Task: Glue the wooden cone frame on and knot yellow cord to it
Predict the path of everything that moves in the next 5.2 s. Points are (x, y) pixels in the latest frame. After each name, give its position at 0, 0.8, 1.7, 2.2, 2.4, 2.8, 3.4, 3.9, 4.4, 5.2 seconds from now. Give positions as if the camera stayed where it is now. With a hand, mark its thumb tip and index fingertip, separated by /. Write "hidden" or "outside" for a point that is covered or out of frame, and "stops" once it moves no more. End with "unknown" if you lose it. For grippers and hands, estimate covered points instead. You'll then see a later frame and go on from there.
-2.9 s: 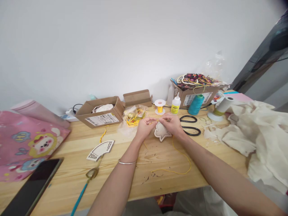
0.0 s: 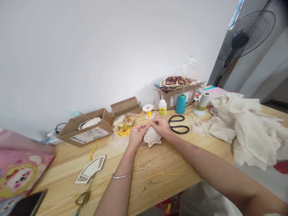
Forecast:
long yellow cord: (168, 151) (168, 143) (168, 145) (170, 145) (170, 145) (169, 145) (169, 145) (169, 145) (168, 147) (169, 148)
left hand: (149, 127)/(148, 126) (149, 126)/(149, 126) (147, 129)/(149, 131) (149, 129)/(150, 131) (149, 129)/(151, 132) (147, 129)/(147, 128) stops
right hand: (149, 122)/(149, 124) (152, 115)/(151, 120) (151, 131)/(144, 126) (150, 130)/(149, 132) (150, 131)/(149, 132) (150, 129)/(150, 129) (151, 129)/(149, 129) (150, 128)/(149, 128) (151, 128)/(150, 129) (147, 130)/(149, 129)

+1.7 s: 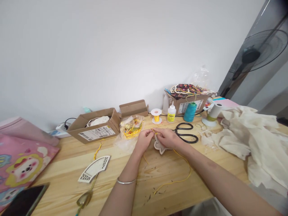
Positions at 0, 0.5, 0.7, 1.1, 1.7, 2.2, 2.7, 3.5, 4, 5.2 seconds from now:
long yellow cord: (176, 152) (178, 153) (178, 153) (177, 153) (177, 153) (177, 152) (177, 155) (177, 156) (178, 157) (182, 157)
left hand: (155, 133)/(157, 135) (157, 133)/(158, 135) (157, 133)/(158, 136) (155, 133)/(155, 132) (155, 132)/(153, 131) (155, 132)/(153, 131) (156, 133)/(153, 131) (155, 134)/(154, 130) (155, 133)/(154, 130) (156, 135)/(157, 133)
right hand: (158, 135)/(151, 129) (158, 135)/(156, 136) (158, 135)/(156, 136) (158, 133)/(157, 133) (159, 134)/(157, 133) (159, 133)/(157, 132) (159, 132)/(159, 134) (155, 134)/(156, 133) (157, 134)/(157, 136) (158, 134)/(155, 127)

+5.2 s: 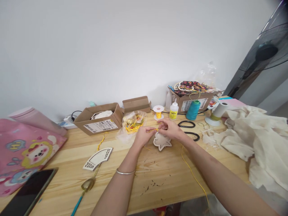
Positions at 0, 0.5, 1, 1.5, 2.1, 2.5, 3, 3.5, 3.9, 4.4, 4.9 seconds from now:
right hand: (159, 130)/(157, 123) (159, 127)/(159, 130) (160, 125)/(159, 128) (160, 124)/(159, 126) (160, 122)/(160, 124) (161, 122)/(160, 124) (162, 122)/(163, 124) (162, 122)/(165, 124) (157, 125)/(157, 127) (157, 125)/(161, 130) (158, 125)/(162, 130)

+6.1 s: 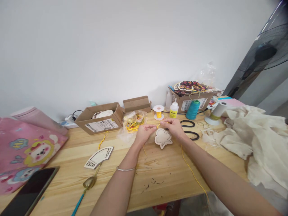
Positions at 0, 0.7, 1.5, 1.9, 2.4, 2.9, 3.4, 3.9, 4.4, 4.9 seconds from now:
left hand: (158, 128)/(157, 127) (159, 129)/(158, 127) (159, 128)/(159, 126) (160, 129)/(159, 128) (159, 128)/(159, 126) (158, 127)/(158, 126) (157, 127)/(158, 127) (156, 126)/(157, 127) (155, 126)/(155, 125) (155, 125)/(154, 122)
right hand: (160, 122)/(161, 124) (161, 120)/(162, 125) (161, 121)/(162, 125) (161, 122)/(162, 125) (162, 120)/(163, 123) (164, 119)/(159, 121) (158, 128)/(154, 123) (158, 127)/(158, 128) (158, 127)/(157, 128) (156, 127)/(155, 129)

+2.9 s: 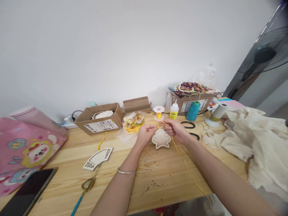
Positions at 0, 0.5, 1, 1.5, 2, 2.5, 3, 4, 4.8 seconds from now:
long yellow cord: (180, 154) (182, 155) (182, 154) (182, 154) (181, 154) (180, 154) (169, 158) (177, 165) (171, 156)
left hand: (158, 128)/(158, 127) (158, 128)/(158, 128) (157, 127)/(158, 128) (155, 127)/(155, 126) (155, 126)/(154, 122) (155, 127)/(155, 123) (154, 127)/(154, 122) (154, 131)/(156, 129) (155, 131)/(156, 131)
right hand: (164, 120)/(159, 122) (158, 129)/(154, 124) (158, 128)/(158, 129) (158, 128)/(157, 129) (157, 128)/(155, 130) (156, 127)/(159, 129) (164, 122)/(168, 130) unknown

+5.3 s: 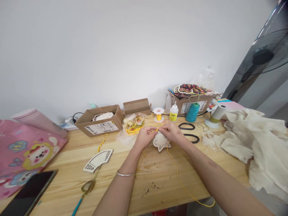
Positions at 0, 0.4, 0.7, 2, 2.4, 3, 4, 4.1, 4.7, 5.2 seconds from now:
right hand: (159, 129)/(163, 135) (159, 127)/(158, 132) (160, 126)/(159, 131) (160, 127)/(160, 129) stops

